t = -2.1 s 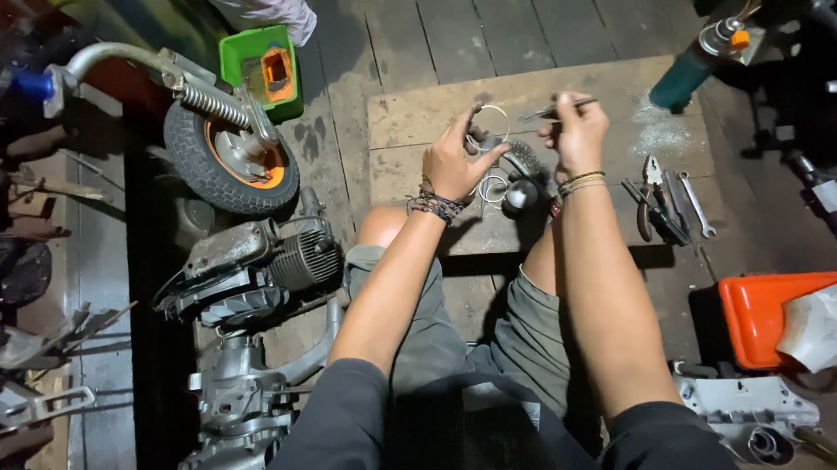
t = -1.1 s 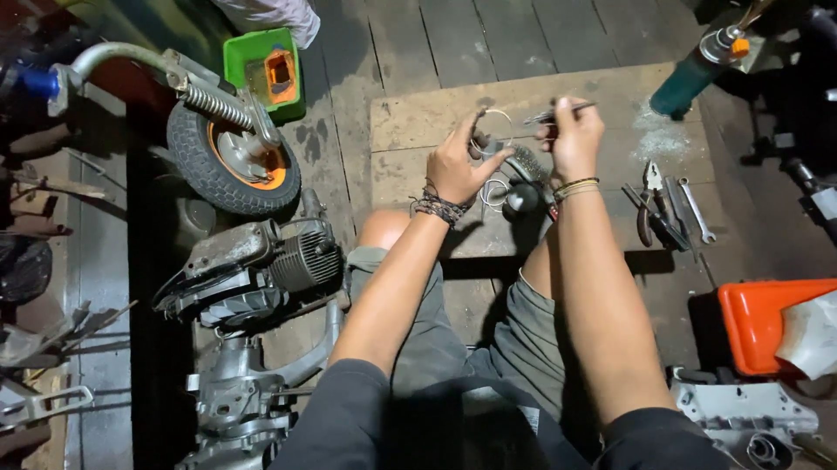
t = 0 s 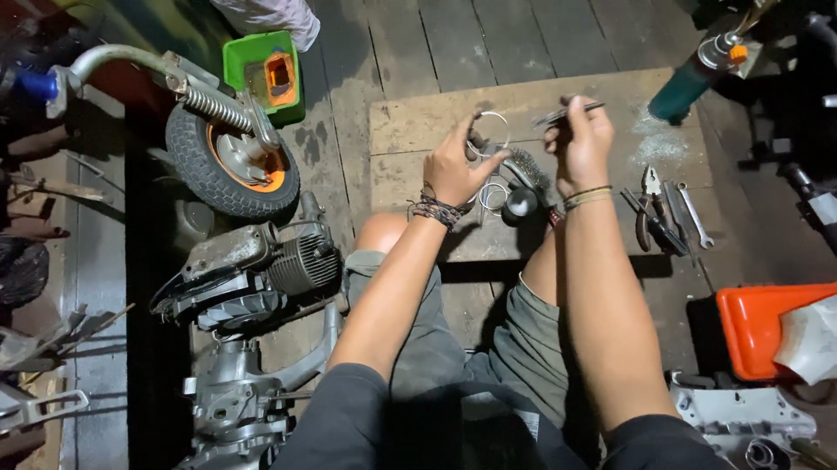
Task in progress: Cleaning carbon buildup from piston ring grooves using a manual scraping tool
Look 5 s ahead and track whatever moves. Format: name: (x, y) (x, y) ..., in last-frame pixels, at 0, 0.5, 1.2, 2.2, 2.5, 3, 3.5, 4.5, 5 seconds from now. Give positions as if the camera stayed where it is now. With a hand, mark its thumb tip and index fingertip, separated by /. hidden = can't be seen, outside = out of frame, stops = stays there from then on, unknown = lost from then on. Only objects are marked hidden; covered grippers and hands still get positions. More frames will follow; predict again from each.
thin metal piston ring: (488, 134) (492, 137) (489, 136) (497, 134) (500, 138) (496, 150) (488, 148) (491, 156) (493, 149)
slim metal scraping tool: (569, 112) (542, 119) (545, 118) (533, 130) (527, 135) (522, 141) (551, 114) (552, 123) (566, 117)
left hand: (505, 152)/(477, 111) (510, 156)/(482, 114) (507, 154)/(480, 112) (511, 154)/(487, 105) (520, 164)/(499, 110) (524, 171)/(501, 124) (515, 157)/(485, 129) (518, 166)/(494, 136) (521, 158)/(492, 131)
right hand: (576, 99)/(566, 101) (546, 103)/(539, 108) (550, 102)/(543, 99) (521, 120)/(514, 114) (516, 127)/(516, 126) (514, 132)/(512, 136) (542, 105)/(533, 110) (548, 109)/(540, 112) (571, 102)/(560, 106)

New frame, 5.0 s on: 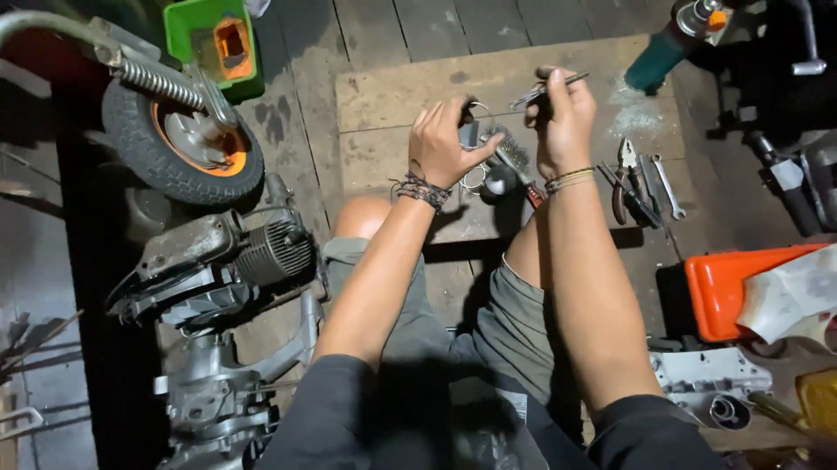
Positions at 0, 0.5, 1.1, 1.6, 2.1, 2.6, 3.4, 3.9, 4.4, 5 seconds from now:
slim metal scraping tool: (549, 87) (544, 92) (528, 94) (550, 90) (536, 87) (549, 83) (521, 97) (552, 88) (543, 92) (527, 90)
right hand: (554, 71)/(542, 75) (540, 76)/(529, 81) (523, 82)/(511, 78) (552, 72)/(542, 73) (530, 74)/(520, 75) (551, 67)/(540, 75) (516, 86)/(511, 94) (561, 71)/(548, 82) (544, 78)/(545, 84) (520, 83)/(522, 76)

